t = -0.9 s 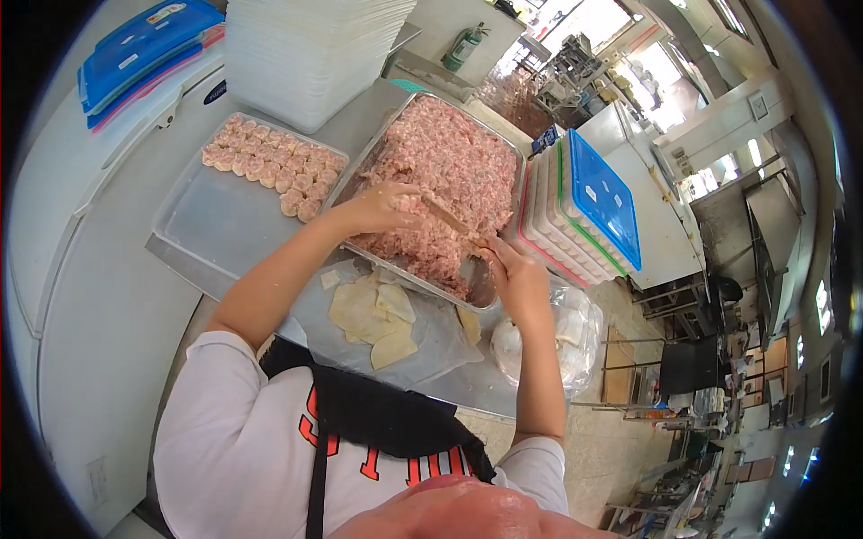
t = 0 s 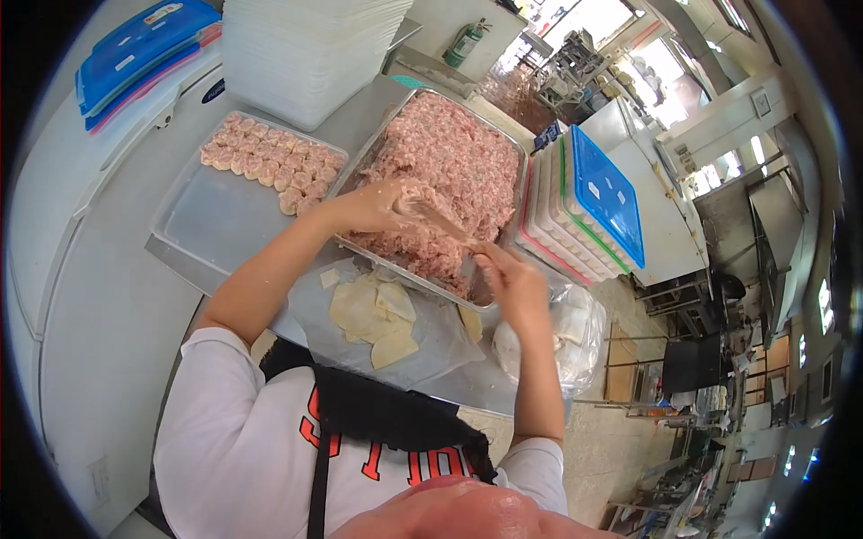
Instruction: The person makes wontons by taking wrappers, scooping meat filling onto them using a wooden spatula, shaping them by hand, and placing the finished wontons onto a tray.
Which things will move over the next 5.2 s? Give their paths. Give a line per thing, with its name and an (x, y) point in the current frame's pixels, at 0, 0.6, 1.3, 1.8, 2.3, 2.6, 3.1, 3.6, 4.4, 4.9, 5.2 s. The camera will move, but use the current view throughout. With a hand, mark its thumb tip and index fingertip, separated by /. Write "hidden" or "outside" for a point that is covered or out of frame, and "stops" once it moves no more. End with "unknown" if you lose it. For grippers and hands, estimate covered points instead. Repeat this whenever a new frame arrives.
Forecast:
wooden spatula: (453, 230) (423, 223) (449, 215) (450, 214) (445, 215) (430, 236) (417, 240) (399, 263) (420, 233) (423, 233) (388, 247)
meat-filled wonton: (409, 205) (398, 203) (328, 147) (258, 188) (274, 189) stops
round wonton wrapper: hidden hidden hidden hidden hidden hidden hidden (357, 282) (339, 283) (285, 204) (292, 198)
left hand: (416, 231)/(417, 205) (408, 237)/(417, 205) (341, 172)/(335, 154) (263, 204)/(256, 157) (272, 204)/(279, 163) (259, 200)/(270, 174) (360, 315)/(363, 301) (353, 280)/(359, 274) (345, 281)/(356, 285) (268, 195)/(272, 185) (270, 185)/(282, 177)
right hand: (482, 263)/(489, 248) (453, 252)/(455, 232) (461, 245)/(461, 235) (463, 247)/(462, 237) (455, 250)/(457, 235) (461, 237)/(472, 241) (445, 250)/(447, 249) (417, 269)/(433, 277) (435, 235)/(445, 241) (437, 235)/(449, 242) (409, 253)/(406, 256)

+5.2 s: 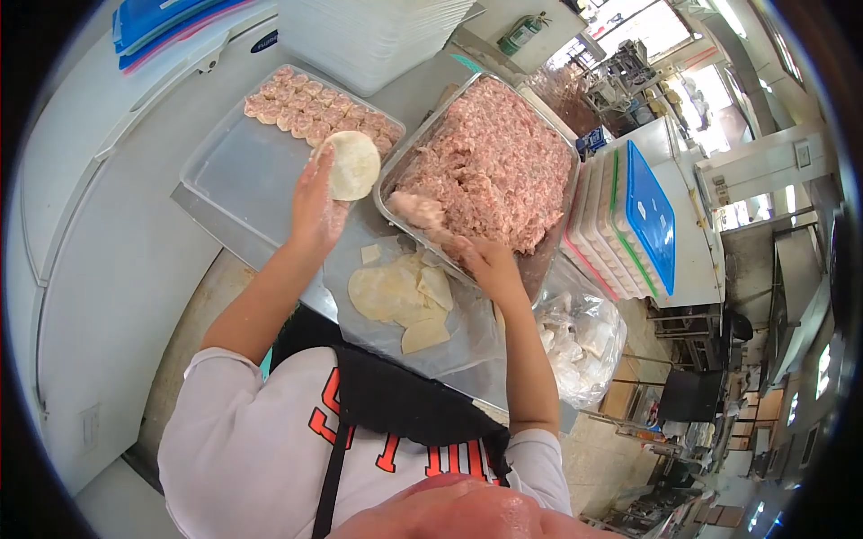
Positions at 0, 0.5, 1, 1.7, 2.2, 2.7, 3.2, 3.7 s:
wooden spatula: (438, 232) (490, 216) (507, 216) (514, 212) (502, 237) (530, 221) (508, 205) (519, 209)
round wonton wrapper: (348, 166) (447, 167) (474, 177) (464, 186) (474, 208) (464, 194) (299, 104) (306, 147)
left hand: (327, 148)/(338, 142) (414, 124)/(452, 142) (463, 128)/(488, 145) (470, 210)/(471, 181) (475, 240)/(492, 206) (465, 219)/(473, 182) (308, 126)/(301, 96) (309, 164)/(306, 114)
right hand: (460, 243)/(455, 244) (513, 250)/(515, 231) (534, 260)/(535, 236) (539, 256)/(545, 239) (530, 281)/(529, 261) (557, 268)/(556, 250) (519, 247)/(518, 236) (520, 247)/(519, 238)

